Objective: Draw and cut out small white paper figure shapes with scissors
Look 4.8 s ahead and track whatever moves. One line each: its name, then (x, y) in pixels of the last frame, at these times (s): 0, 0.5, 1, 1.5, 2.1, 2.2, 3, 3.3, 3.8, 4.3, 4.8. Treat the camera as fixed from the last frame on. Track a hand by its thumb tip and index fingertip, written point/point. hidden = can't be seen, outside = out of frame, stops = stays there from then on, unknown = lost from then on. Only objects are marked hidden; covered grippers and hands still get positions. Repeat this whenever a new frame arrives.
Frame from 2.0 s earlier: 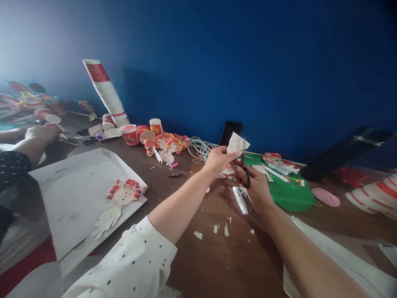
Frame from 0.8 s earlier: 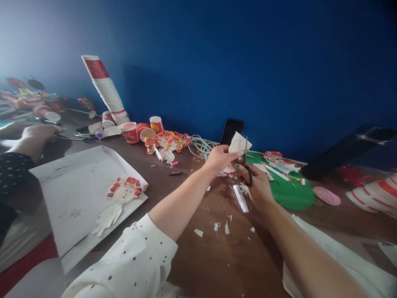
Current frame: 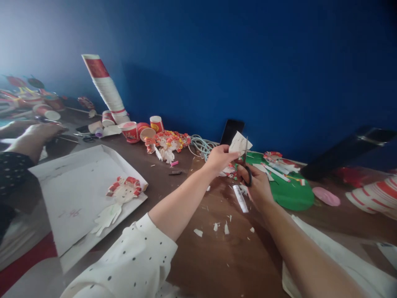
white paper figure cutout: (239, 144) (236, 139) (244, 147) (245, 151) (244, 148) (245, 148) (237, 141) (234, 138) (239, 143) (242, 145) (242, 146)
black-handled scissors: (244, 165) (244, 165) (263, 160) (263, 161) (265, 161) (265, 160) (236, 171) (234, 170) (237, 170) stops
left hand: (241, 153)/(238, 153) (238, 148)/(235, 147) (243, 157)/(240, 156) (245, 162)/(242, 159) (244, 159)/(240, 157) (243, 158)/(239, 156) (227, 142)/(226, 144) (225, 140)/(224, 141) (229, 144)/(228, 146) (232, 147)/(231, 150) (232, 148)/(231, 150)
right hand: (238, 166)/(235, 170) (238, 166)/(234, 161) (250, 158)/(257, 153) (250, 160)/(257, 156) (255, 157)/(259, 157) (257, 157)/(258, 158) (228, 174)/(230, 172) (226, 176)/(227, 174) (229, 171)/(230, 171) (235, 167)/(232, 170) (235, 167)/(235, 178)

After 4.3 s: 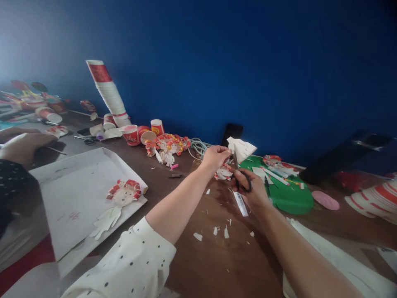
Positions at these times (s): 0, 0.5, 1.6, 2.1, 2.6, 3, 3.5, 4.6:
right hand: (234, 170)/(232, 173) (235, 170)/(235, 181) (232, 172)/(235, 184) (232, 173)/(231, 179) (231, 173)/(228, 178) (233, 172)/(231, 178) (233, 174)/(234, 181) (233, 173)/(236, 184)

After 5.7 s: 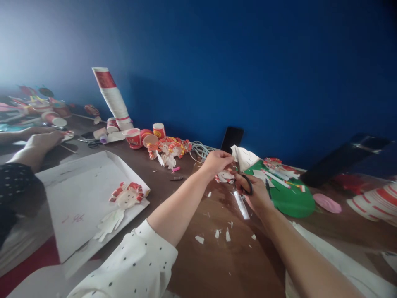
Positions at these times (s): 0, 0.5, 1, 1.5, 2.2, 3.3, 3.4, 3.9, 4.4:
right hand: (235, 176)/(238, 188) (234, 176)/(238, 187) (235, 175)/(236, 185) (235, 175)/(233, 180) (235, 176)/(238, 188) (234, 176)/(238, 187) (234, 176)/(237, 186) (233, 178)/(234, 182) (231, 177)/(228, 175)

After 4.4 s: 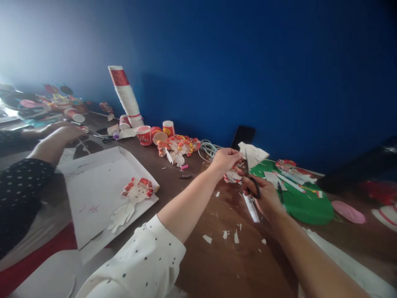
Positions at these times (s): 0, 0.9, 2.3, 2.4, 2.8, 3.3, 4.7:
white paper figure cutout: (252, 154) (237, 143) (253, 169) (253, 170) (245, 158) (242, 152) (238, 153)
black-handled scissors: (249, 179) (257, 176) (272, 170) (272, 170) (265, 171) (261, 171) (249, 177)
left hand: (242, 154)/(241, 157) (229, 146)/(227, 145) (253, 174)/(249, 173) (253, 173)/(249, 172) (245, 161)/(244, 160) (242, 157)/(240, 154) (243, 153)/(239, 151)
right hand: (242, 178)/(238, 176) (247, 175)/(246, 173) (259, 169)/(261, 165) (259, 169)/(261, 165) (255, 169)/(254, 166) (253, 170)/(251, 167) (243, 175)/(239, 170)

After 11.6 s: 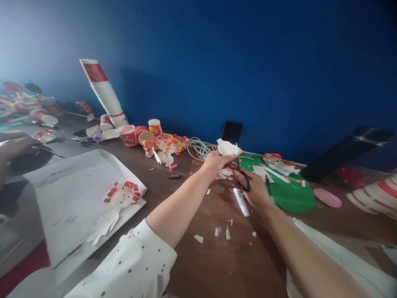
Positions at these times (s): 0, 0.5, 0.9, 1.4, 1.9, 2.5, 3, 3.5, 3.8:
right hand: (234, 172)/(233, 179) (234, 172)/(230, 173) (233, 172)/(230, 173) (235, 173)/(230, 170) (235, 173)/(231, 172) (235, 175)/(231, 174) (232, 172)/(228, 169) (233, 174)/(229, 172) (234, 173)/(233, 180)

